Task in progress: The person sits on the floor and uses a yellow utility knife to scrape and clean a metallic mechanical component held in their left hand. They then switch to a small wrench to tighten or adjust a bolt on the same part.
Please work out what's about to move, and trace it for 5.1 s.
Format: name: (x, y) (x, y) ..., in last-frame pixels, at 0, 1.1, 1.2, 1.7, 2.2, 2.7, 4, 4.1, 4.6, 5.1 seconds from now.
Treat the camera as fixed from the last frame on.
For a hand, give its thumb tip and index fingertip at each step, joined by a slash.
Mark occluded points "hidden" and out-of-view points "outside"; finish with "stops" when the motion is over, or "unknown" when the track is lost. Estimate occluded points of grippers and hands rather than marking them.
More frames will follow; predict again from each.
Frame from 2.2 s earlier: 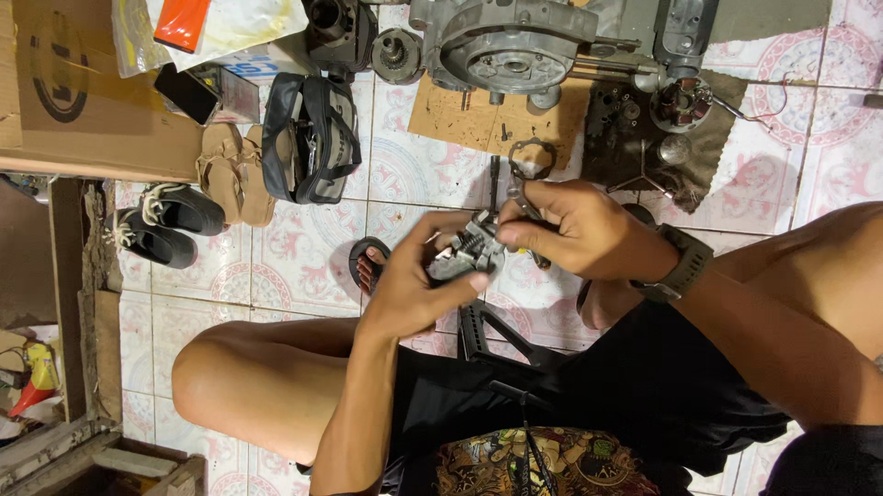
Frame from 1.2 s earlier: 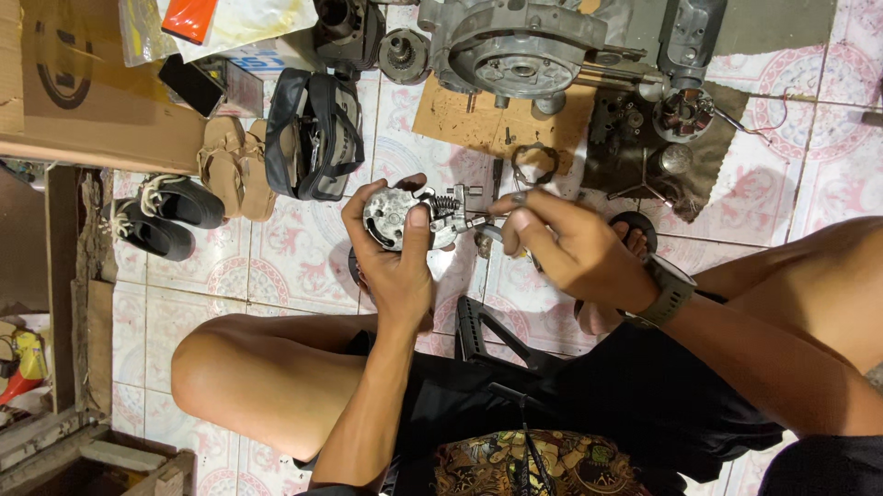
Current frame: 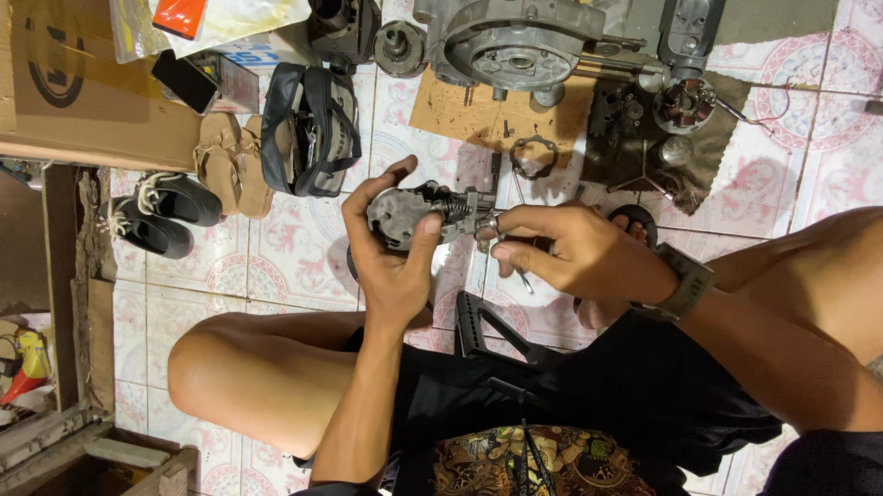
small silver wrench: (512, 256) (523, 265) (524, 267) (531, 267) (532, 266) (512, 221) (507, 220) (507, 219) (518, 248) (528, 262)
left hand: (431, 214)/(383, 182) (435, 216)/(393, 192) (436, 217)/(393, 195) (450, 233)/(405, 211) (459, 237)/(411, 213) (437, 209)/(412, 182) (433, 210)/(404, 184) (432, 209)/(408, 184) (432, 210)/(399, 185) (442, 221)/(404, 201)
right hand: (505, 250)/(485, 239) (509, 246)/(505, 260) (507, 244)/(505, 261) (505, 243)/(505, 271) (503, 244)/(501, 269) (518, 215)/(495, 210) (510, 225)/(494, 210) (509, 222)/(492, 211) (512, 237)/(505, 255) (510, 242)/(498, 259)

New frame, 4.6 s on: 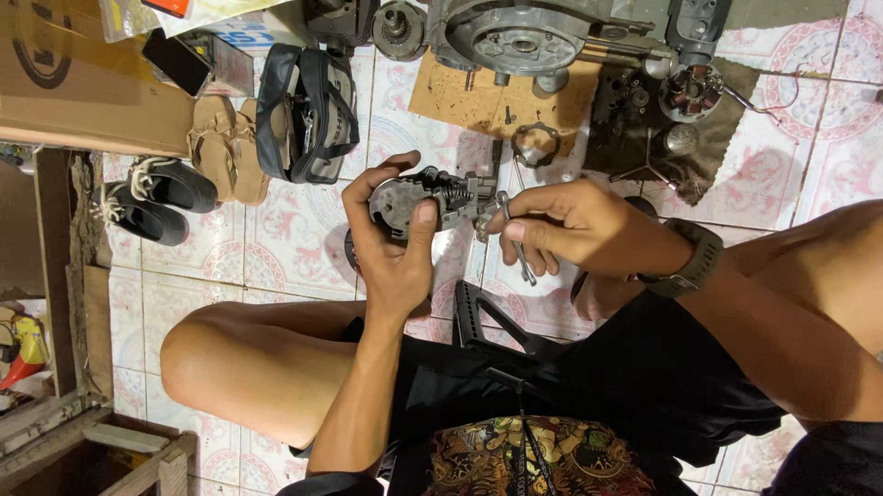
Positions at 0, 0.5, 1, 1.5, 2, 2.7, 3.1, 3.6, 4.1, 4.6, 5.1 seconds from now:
gray metal mechanism with toothed disc and spring: (421, 201) (427, 205) (431, 207) (431, 205) (429, 208) (436, 209) (437, 207) (429, 203) (437, 206) (438, 206) (431, 203)
small silver wrench: (517, 240) (528, 254) (507, 216) (509, 209) (525, 250) (531, 252) (509, 216) (529, 244) (540, 250) (510, 214) (512, 199)
left hand: (429, 200)/(394, 173) (439, 212)/(399, 190) (444, 207)/(404, 177) (428, 197)/(404, 170) (444, 208)/(405, 186) (455, 217)/(417, 196) (438, 200)/(413, 173) (442, 203)/(405, 175) (452, 215)/(413, 193) (454, 209)/(413, 182) (428, 197)/(405, 172)
right hand: (512, 228)/(504, 247) (510, 234)/(497, 251) (516, 229)/(503, 224) (514, 204)/(490, 196) (511, 230)/(504, 249) (510, 236)/(508, 255) (517, 212)/(497, 206) (520, 227)/(508, 242) (519, 225)/(510, 249) (512, 227)/(510, 240) (516, 201)/(503, 197)

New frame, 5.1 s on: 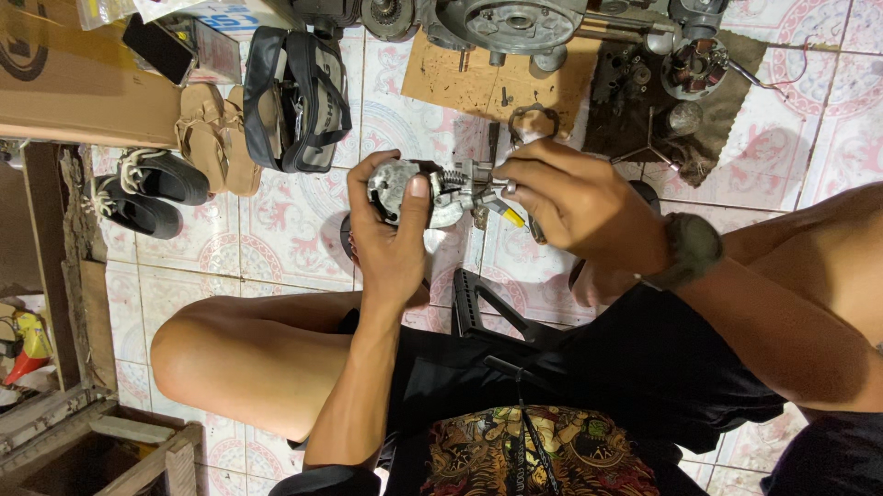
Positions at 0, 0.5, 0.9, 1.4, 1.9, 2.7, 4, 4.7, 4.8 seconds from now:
small silver wrench: (506, 186) (527, 238) (535, 241) (539, 242) (501, 198) (539, 246) (499, 200) (529, 243) (529, 244)
left hand: (418, 186)/(393, 160) (438, 199)/(400, 174) (442, 202)/(403, 183) (456, 214)/(415, 192) (428, 187)/(401, 161) (449, 206)/(411, 182) (429, 190)/(401, 155) (439, 207)/(395, 159) (440, 211)/(396, 162)
right hand: (510, 188)/(496, 184) (520, 215)/(490, 211) (519, 213)/(490, 220) (515, 216)/(496, 234) (507, 201)/(494, 188) (517, 203)/(490, 213) (498, 201)/(484, 183) (511, 207)/(504, 201) (508, 205)/(503, 200)

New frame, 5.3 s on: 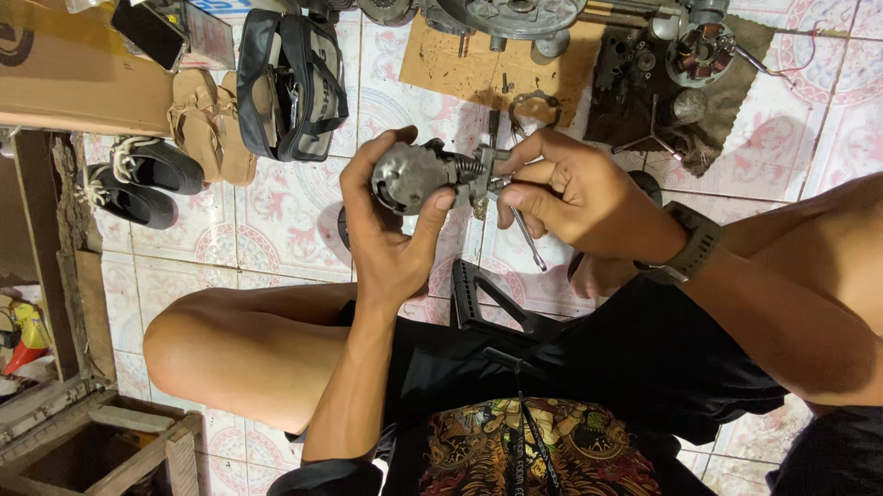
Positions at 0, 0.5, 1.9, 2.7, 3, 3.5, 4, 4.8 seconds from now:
small silver wrench: (521, 225) (514, 181) (525, 221) (523, 196) (530, 227) (533, 232) (509, 178) (531, 229)
left hand: (445, 195)/(386, 138) (434, 177)/(395, 133) (447, 200)/(389, 142) (420, 181)/(367, 128) (438, 195)/(380, 135) (455, 207)/(405, 160) (433, 179)/(394, 133) (445, 202)/(391, 151)
right hand: (507, 198)/(500, 180) (504, 195)/(506, 175) (516, 206)/(510, 197) (517, 192)/(511, 181) (511, 191)/(511, 215) (506, 196)/(515, 225) (515, 176)/(505, 164) (510, 192)/(507, 220)

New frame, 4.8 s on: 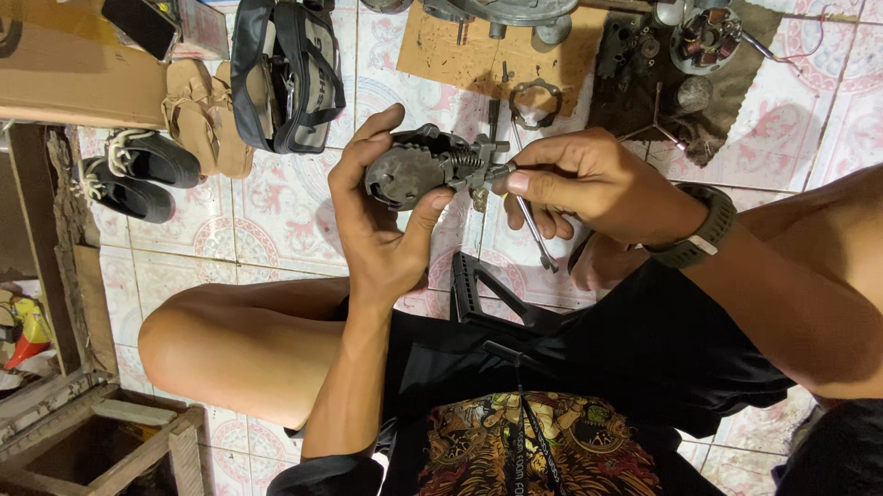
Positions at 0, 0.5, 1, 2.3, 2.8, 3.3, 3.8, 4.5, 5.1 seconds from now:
gray metal mechanism with toothed disc and spring: (421, 168) (420, 164) (415, 159) (422, 163) (419, 166) (427, 171) (437, 175) (420, 160) (429, 170)
small silver wrench: (531, 222) (512, 170) (533, 158) (511, 167) (532, 214) (537, 225) (544, 228) (527, 155) (543, 222)
left hand: (441, 195)/(385, 141) (439, 184)/(374, 124) (425, 170)/(372, 117) (430, 174)/(383, 121) (442, 194)/(379, 135) (447, 203)/(396, 165) (454, 211)/(413, 181) (430, 173)/(375, 120) (450, 203)/(396, 157)
right hand: (509, 184)/(506, 212) (515, 181)/(504, 166) (519, 163)/(513, 148) (516, 173)/(504, 145) (517, 180)/(510, 204) (514, 183)/(506, 200) (509, 183)/(525, 222) (520, 161)/(513, 140) (514, 180)/(517, 213)

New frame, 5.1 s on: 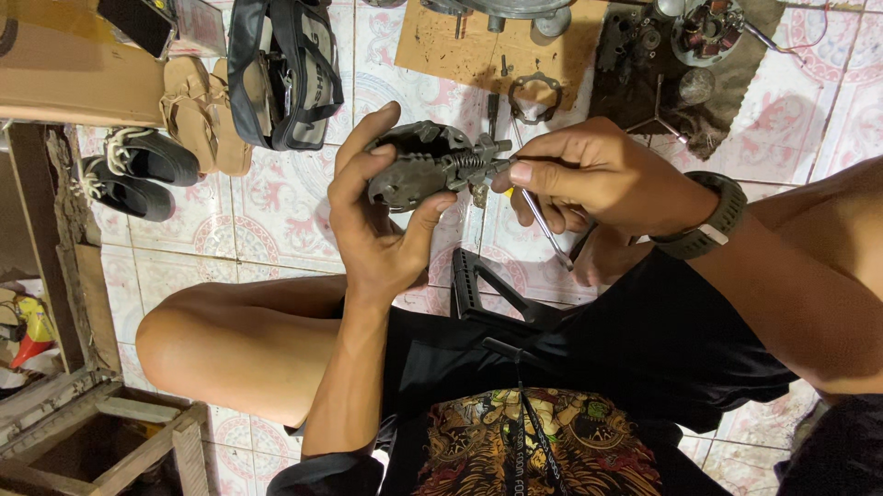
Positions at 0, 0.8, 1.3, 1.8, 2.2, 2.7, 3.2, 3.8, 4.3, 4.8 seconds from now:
gray metal mechanism with toothed disc and spring: (422, 167) (418, 161) (407, 154) (422, 164) (432, 168) (419, 160) (414, 160) (432, 170) (422, 160) (415, 161)
small silver wrench: (539, 218) (513, 164) (526, 171) (538, 218) (539, 223) (513, 165) (529, 197) (542, 220) (514, 162) (536, 201)
left hand: (444, 199)/(388, 154) (433, 184)/(367, 122) (419, 171)/(360, 118) (441, 195)/(386, 149) (446, 206)/(399, 173) (435, 179)/(375, 118) (436, 180)/(370, 121) (451, 204)/(404, 167) (435, 177)/(382, 120) (436, 187)/(371, 130)
right hand: (510, 175)/(514, 209) (509, 175)/(501, 158) (520, 163)/(509, 165) (513, 174)/(511, 212) (510, 176)/(504, 207) (516, 164)/(502, 154) (518, 164)/(519, 197) (515, 176)/(502, 203) (522, 157)/(506, 153) (519, 164)/(521, 191)

